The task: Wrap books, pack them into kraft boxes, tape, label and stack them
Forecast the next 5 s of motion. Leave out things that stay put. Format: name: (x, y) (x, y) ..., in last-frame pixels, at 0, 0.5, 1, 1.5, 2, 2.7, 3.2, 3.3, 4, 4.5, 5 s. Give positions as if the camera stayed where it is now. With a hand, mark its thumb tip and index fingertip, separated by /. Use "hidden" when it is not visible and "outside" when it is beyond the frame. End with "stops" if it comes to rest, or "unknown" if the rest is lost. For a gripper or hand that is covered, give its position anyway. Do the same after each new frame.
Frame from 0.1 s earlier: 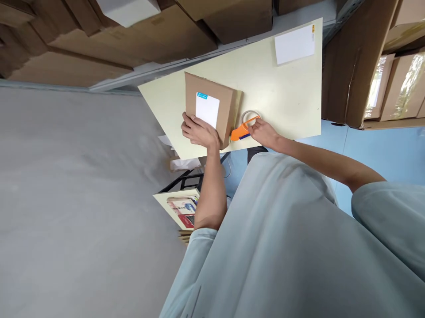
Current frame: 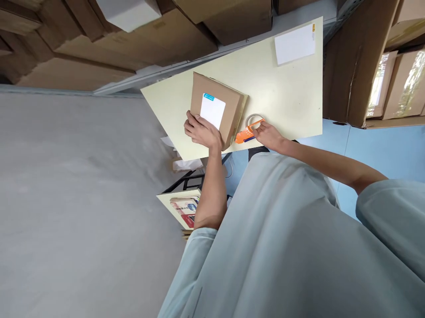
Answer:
small kraft box with white label: (217, 110) (218, 108) (219, 116) (205, 131) (205, 130) (200, 130) (173, 164) (173, 164) (181, 146) (203, 128) (202, 129)
orange and blue tape dispenser: (249, 132) (290, 103) (263, 99) (248, 143) (255, 101) (249, 84) hidden hidden hidden hidden hidden
left hand: (196, 110)/(190, 107) (200, 109)/(194, 106) (199, 108)/(199, 104) (237, 128)/(238, 127) (245, 130)/(237, 127) (242, 137)/(246, 134) unknown
right hand: (259, 134)/(252, 136) (290, 107)/(295, 116) (266, 102)/(273, 105) (257, 144)/(251, 142) (263, 105)/(262, 105) (247, 105)/(251, 102) unknown

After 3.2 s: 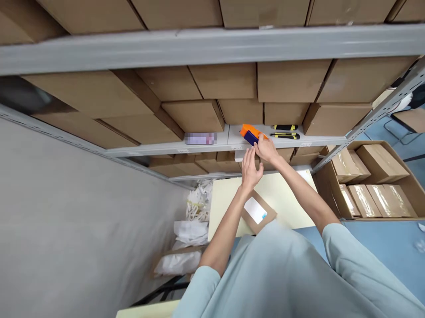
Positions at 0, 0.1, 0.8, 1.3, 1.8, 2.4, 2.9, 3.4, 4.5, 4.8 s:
small kraft box with white label: (256, 211) (256, 211) (257, 205) (259, 202) (256, 204) (256, 209) (266, 197) (266, 192) (268, 192) (271, 190)
left hand: (259, 164)/(256, 148) (256, 159)/(252, 142) (262, 197)/(260, 194) (268, 204)/(265, 203) (268, 205)/(265, 203) (255, 188)/(251, 192) (254, 196)/(253, 195) (256, 194)/(253, 195) (256, 206)/(254, 201) (272, 183)/(269, 179)
right hand: (255, 143)/(258, 138) (253, 138)/(256, 133) (278, 171)/(277, 165) (278, 218)/(274, 216) (272, 205)/(265, 207) (274, 211)/(269, 216) (284, 193)/(281, 191) (279, 187)/(280, 194) (286, 205)/(284, 195) (300, 190)/(297, 187)

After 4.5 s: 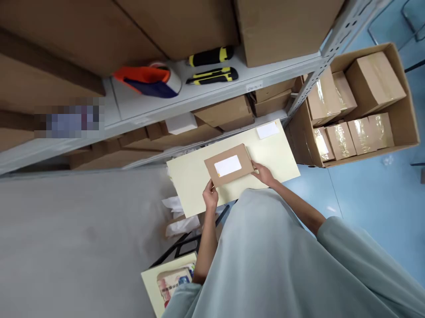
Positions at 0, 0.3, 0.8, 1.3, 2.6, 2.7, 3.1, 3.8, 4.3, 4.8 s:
white label with yellow corner mark: (267, 130) (267, 130) (267, 130) (267, 129) (285, 121) (284, 121) (303, 127) (215, 186) (120, 245) (90, 269)
left hand: (217, 185)/(215, 177) (224, 159)/(222, 152) (260, 137)/(258, 135) (256, 136)/(256, 138) (274, 134)/(274, 126) (273, 134)/(274, 126) (278, 132)/(276, 126) (222, 192)/(226, 190) (167, 245)/(175, 231) (150, 250)/(155, 243)
right hand: (252, 174)/(250, 162) (267, 153)/(265, 148) (272, 132)/(274, 128) (271, 132)/(273, 127) (288, 115)/(287, 119) (288, 117)/(287, 121) (307, 126)/(301, 130) (229, 194)/(226, 185) (168, 232)/(171, 203) (139, 251)/(146, 220)

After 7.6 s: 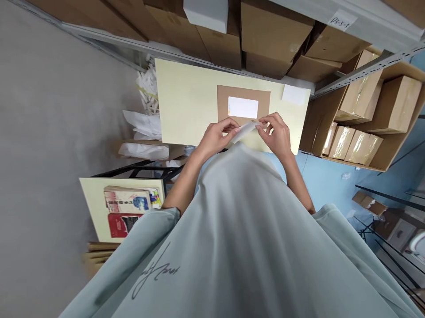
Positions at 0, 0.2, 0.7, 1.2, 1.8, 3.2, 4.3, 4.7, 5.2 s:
white label with yellow corner mark: (244, 132) (242, 133) (225, 128) (210, 115) (237, 108) (240, 107) stops
left hand: (243, 129)/(239, 131) (243, 130)/(239, 133) (234, 129)/(233, 127) (220, 111)/(217, 110) (228, 104)/(226, 104) (230, 104)/(227, 106) (238, 101)/(227, 98) (241, 102)/(242, 91) (239, 112)/(236, 96)
right hand: (254, 124)/(257, 125) (254, 125)/(256, 129) (250, 127)/(252, 131) (250, 120)/(254, 126) (253, 104)/(260, 108) (255, 105)/(260, 109) (254, 101)/(258, 108) (249, 103)/(250, 95) (255, 110)/(261, 97)

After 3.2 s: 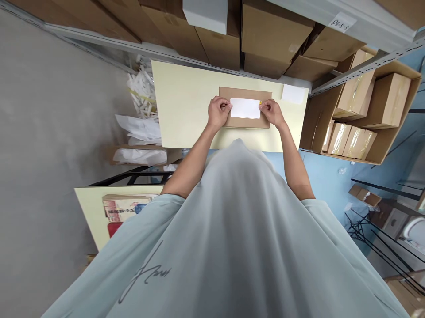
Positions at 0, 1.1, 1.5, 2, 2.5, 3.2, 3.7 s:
small kraft box with white label: (245, 108) (245, 108) (245, 108) (245, 108) (245, 108) (244, 111) (246, 137)
white label with yellow corner mark: (246, 109) (247, 108) (248, 106) (248, 106) (248, 106) (243, 92) hidden
left hand: (231, 105)/(229, 107) (240, 102)/(228, 99) (243, 103)/(243, 92) (241, 113)/(237, 96) (230, 113)/(228, 98) (223, 122)/(216, 108) (226, 125)/(225, 117)
right hand: (257, 105)/(261, 109) (255, 101)/(259, 108) (251, 104)/(251, 95) (257, 110)/(262, 97) (257, 115)/(259, 103) (264, 124)/(271, 118) (263, 149)/(265, 142)

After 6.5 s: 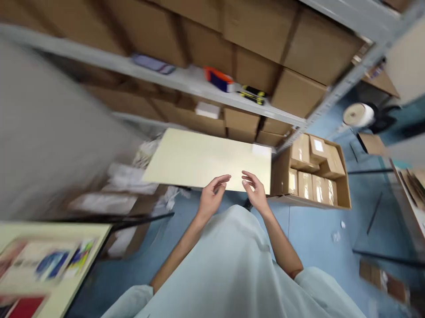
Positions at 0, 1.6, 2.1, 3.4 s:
red book: hidden outside outside (174, 165)
left hand: (226, 182)/(230, 176) outside outside (156, 163)/(163, 160)

